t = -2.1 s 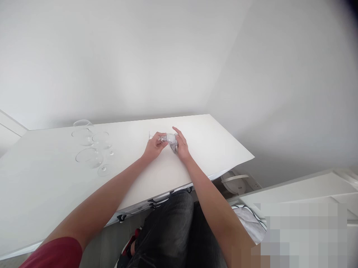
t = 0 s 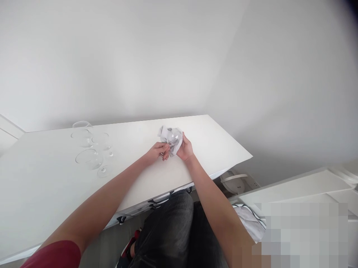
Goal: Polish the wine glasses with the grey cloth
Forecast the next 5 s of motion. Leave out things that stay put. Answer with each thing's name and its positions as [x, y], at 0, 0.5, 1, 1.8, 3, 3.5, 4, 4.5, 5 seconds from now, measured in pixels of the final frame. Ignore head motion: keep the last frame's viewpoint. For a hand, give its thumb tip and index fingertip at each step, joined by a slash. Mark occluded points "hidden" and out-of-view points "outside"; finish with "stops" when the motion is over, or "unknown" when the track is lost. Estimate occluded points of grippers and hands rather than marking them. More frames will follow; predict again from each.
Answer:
grey cloth: [171, 138] [175, 132] [171, 135] [179, 138] [165, 146] [165, 143] [171, 140] [176, 136] [173, 138]
small clear wine glass: [172, 141] [170, 139] [172, 140] [176, 143] [158, 138] [154, 137] [164, 140] [174, 138] [176, 135]
left hand: [171, 145]/[164, 153] [168, 139]/[163, 148] [167, 150]/[167, 154] [172, 147]/[165, 154] [160, 136]/[163, 134] [154, 132]/[159, 132] [164, 139]/[170, 136] [172, 143]/[172, 138] [173, 146]/[168, 143]
right hand: [182, 130]/[171, 132] [179, 132]/[176, 126] [169, 141]/[167, 141] [184, 131]/[180, 135] [162, 143]/[163, 145] [164, 142]/[166, 145] unknown

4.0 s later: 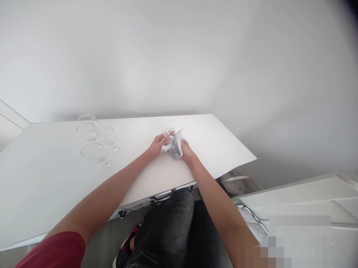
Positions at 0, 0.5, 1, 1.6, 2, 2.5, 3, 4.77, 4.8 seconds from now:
grey cloth: [175, 137] [181, 134] [178, 136] [184, 136] [186, 135] [180, 136] [174, 138] hidden hidden
small clear wine glass: [169, 138] [179, 136] [181, 133] [183, 136] [184, 137] [179, 135] [173, 132] [156, 131] [156, 131]
left hand: [170, 137]/[175, 133] [177, 140]/[176, 135] [177, 144]/[172, 140] [177, 144]/[177, 148] [177, 143]/[172, 151] [178, 144]/[174, 150] [175, 142]/[174, 148] [150, 126]/[155, 126] [150, 125]/[156, 126]

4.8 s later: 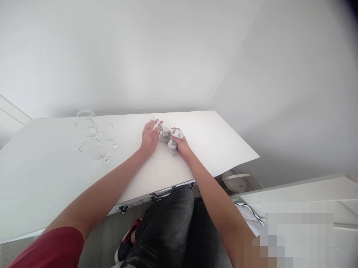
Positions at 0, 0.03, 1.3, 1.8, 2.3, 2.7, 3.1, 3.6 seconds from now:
grey cloth: hidden hidden [179, 142] [180, 136] [181, 143] [178, 131] [184, 129] [174, 134]
small clear wine glass: [156, 127] [156, 127] [168, 132] [167, 131] [168, 131] [171, 134] [171, 134] [158, 129]
left hand: [150, 122]/[155, 122] [150, 121]/[156, 122] [170, 136]/[168, 126] [168, 133]/[165, 124] [170, 134]/[167, 126] [177, 140]/[172, 129] [177, 138]/[171, 129] [157, 123]/[159, 128]

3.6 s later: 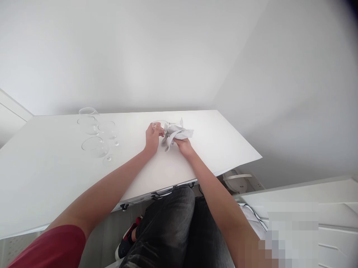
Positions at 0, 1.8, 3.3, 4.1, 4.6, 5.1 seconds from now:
grey cloth: [176, 133] [175, 128] [173, 125] [174, 130] [170, 134] [164, 138]
small clear wine glass: [160, 128] [157, 124] [161, 121] [162, 123] [156, 122] [157, 124]
left hand: [159, 122]/[161, 127] [152, 120]/[153, 122] [162, 123]/[156, 117] [162, 124]/[157, 117] [159, 123]/[151, 113] [163, 125]/[152, 116]
right hand: [172, 137]/[172, 136] [181, 123]/[182, 117] [184, 116]/[179, 122] [179, 119]/[174, 127] [167, 132]/[165, 134] [163, 140]/[156, 137]

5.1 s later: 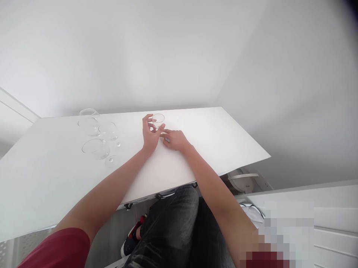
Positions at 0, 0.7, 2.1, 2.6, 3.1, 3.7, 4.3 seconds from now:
grey cloth: [167, 138] [177, 134] [134, 156] [167, 134] [172, 131] [161, 131] [159, 130]
small clear wine glass: [159, 124] [178, 116] [199, 117] stops
small clear wine glass: [112, 132] [112, 132] [111, 134] [158, 116] [152, 120] stops
left hand: [165, 125]/[154, 116] [156, 121]/[153, 121] unknown
right hand: [165, 140]/[158, 137] [176, 132]/[173, 129] [117, 140]/[104, 128] [163, 119]/[165, 121] [177, 121]/[176, 121] [163, 128]/[159, 124] [160, 134]/[156, 122]

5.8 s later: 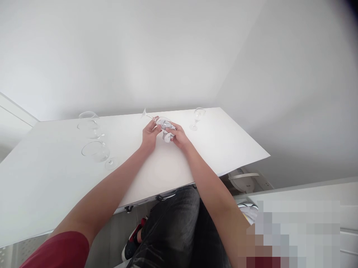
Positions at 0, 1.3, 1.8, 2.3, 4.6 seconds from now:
grey cloth: [167, 131] [175, 121] [174, 121] [170, 126] hidden
small clear wine glass: [159, 121] [167, 124] [167, 125] [169, 128] [160, 123]
left hand: [162, 124]/[159, 118] [169, 127]/[169, 136] [167, 127]/[169, 134] [169, 135]/[166, 140] [164, 128]/[160, 138]
right hand: [164, 130]/[162, 124] [177, 118]/[172, 120] [175, 118]/[170, 121] [165, 126]/[164, 123] unknown

